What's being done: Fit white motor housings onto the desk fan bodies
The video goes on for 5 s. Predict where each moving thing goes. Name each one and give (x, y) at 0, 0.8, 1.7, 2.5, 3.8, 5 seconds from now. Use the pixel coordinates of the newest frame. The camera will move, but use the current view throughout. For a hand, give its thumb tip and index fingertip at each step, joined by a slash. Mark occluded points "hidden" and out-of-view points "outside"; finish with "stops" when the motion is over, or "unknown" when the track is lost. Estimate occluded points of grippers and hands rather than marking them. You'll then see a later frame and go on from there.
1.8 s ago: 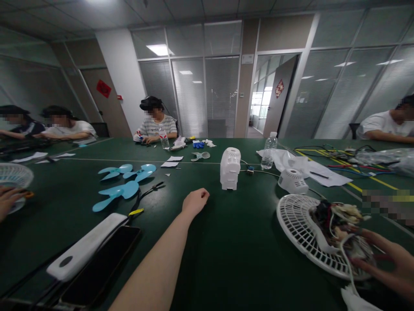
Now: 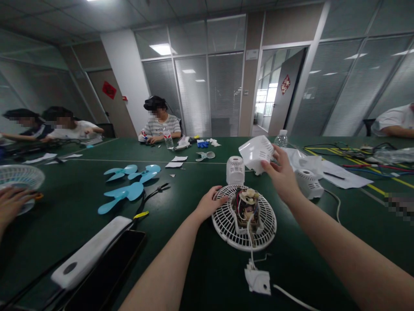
white fan body with round grille and exposed motor: (245, 216) (253, 220) (250, 225) stops
white vented motor housing: (257, 154) (267, 187) (248, 191) (248, 199) stops
left hand: (228, 197)/(222, 187) (245, 203)/(239, 181) (241, 201)/(233, 178) (244, 222)/(232, 177) (243, 224)/(236, 179) (241, 223)/(236, 180)
right hand: (262, 161)/(271, 144) (282, 194)/(284, 184) (270, 212)/(263, 190) (270, 213)/(267, 191) (270, 217)/(267, 191) (271, 220)/(266, 194)

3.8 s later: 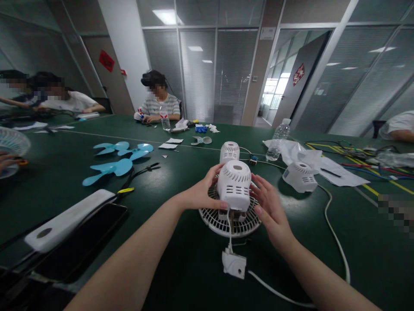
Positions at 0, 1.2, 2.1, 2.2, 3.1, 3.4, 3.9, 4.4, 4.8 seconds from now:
left hand: (226, 207)/(226, 162) (224, 206)/(226, 163) (224, 217)/(228, 165) (224, 217)/(228, 164) (223, 217)/(228, 166) (225, 218)/(229, 165) (224, 222)/(227, 166) stops
right hand: (255, 203)/(257, 176) (255, 206)/(255, 179) (252, 203)/(255, 178) (249, 205)/(255, 177) (244, 207)/(251, 177) (240, 210)/(252, 175) (238, 212)/(250, 175) (237, 216)/(251, 174) (238, 215)/(252, 172)

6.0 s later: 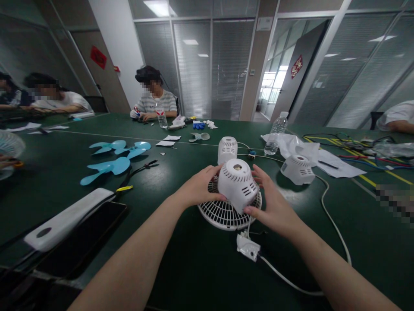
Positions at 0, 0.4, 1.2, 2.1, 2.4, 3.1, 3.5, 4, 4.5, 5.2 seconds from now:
white vented motor housing: (237, 184) (242, 180) (243, 178) (239, 181) (239, 184) (229, 184) (229, 184) (230, 185) (233, 184) (235, 183)
left hand: (225, 200)/(226, 168) (225, 199)/(225, 163) (230, 189)/(227, 172) (227, 195)/(230, 172) (220, 188)/(222, 169) (213, 181)/(221, 172) (214, 183)/(222, 171) (216, 186)/(225, 171) stops
right hand: (242, 208)/(253, 166) (250, 201)/(256, 166) (252, 195)/(254, 169) (246, 201)/(250, 172) (252, 192)/(251, 183) (252, 209)/(243, 206) (245, 201)/(246, 177) (236, 209)/(244, 171) (240, 207)/(245, 172) (242, 205)/(248, 170)

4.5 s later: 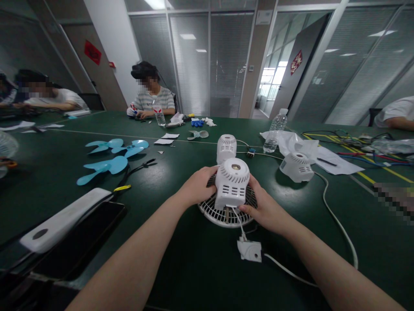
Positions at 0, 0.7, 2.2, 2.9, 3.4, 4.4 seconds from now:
right hand: (239, 205)/(244, 170) (241, 203)/(246, 169) (242, 203)/(248, 167) (244, 202)/(248, 166) (240, 203)/(247, 165) (242, 203)/(251, 164)

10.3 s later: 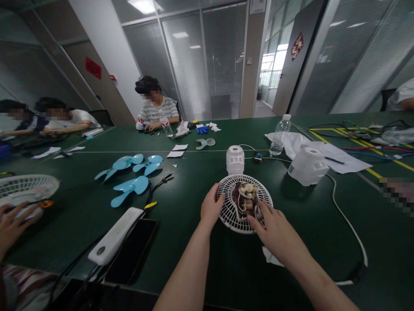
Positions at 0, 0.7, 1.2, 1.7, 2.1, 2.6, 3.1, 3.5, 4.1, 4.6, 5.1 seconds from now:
white vented motor housing: (235, 157) (235, 157) (238, 157) (241, 152) (263, 164) (256, 178) (244, 190) (244, 190) (246, 191) (246, 193) (246, 195)
left hand: (223, 194)/(220, 183) (223, 193)/(221, 183) (226, 193)/(221, 183) (226, 193)/(221, 184) (226, 193)/(221, 184) (226, 193)/(221, 183) (233, 200)/(227, 181) (246, 214)/(229, 181) (245, 213)/(230, 182) (243, 214)/(231, 183) (245, 217)/(231, 183)
right hand: (251, 213)/(256, 201) (233, 162)/(236, 144) (237, 165)/(239, 149) (240, 153)/(247, 140) (270, 168)/(277, 150) (271, 176)/(266, 169) (251, 197)/(259, 171) (247, 201)/(257, 173) (250, 206)/(260, 173) (250, 211)/(260, 175) (251, 218)/(256, 178)

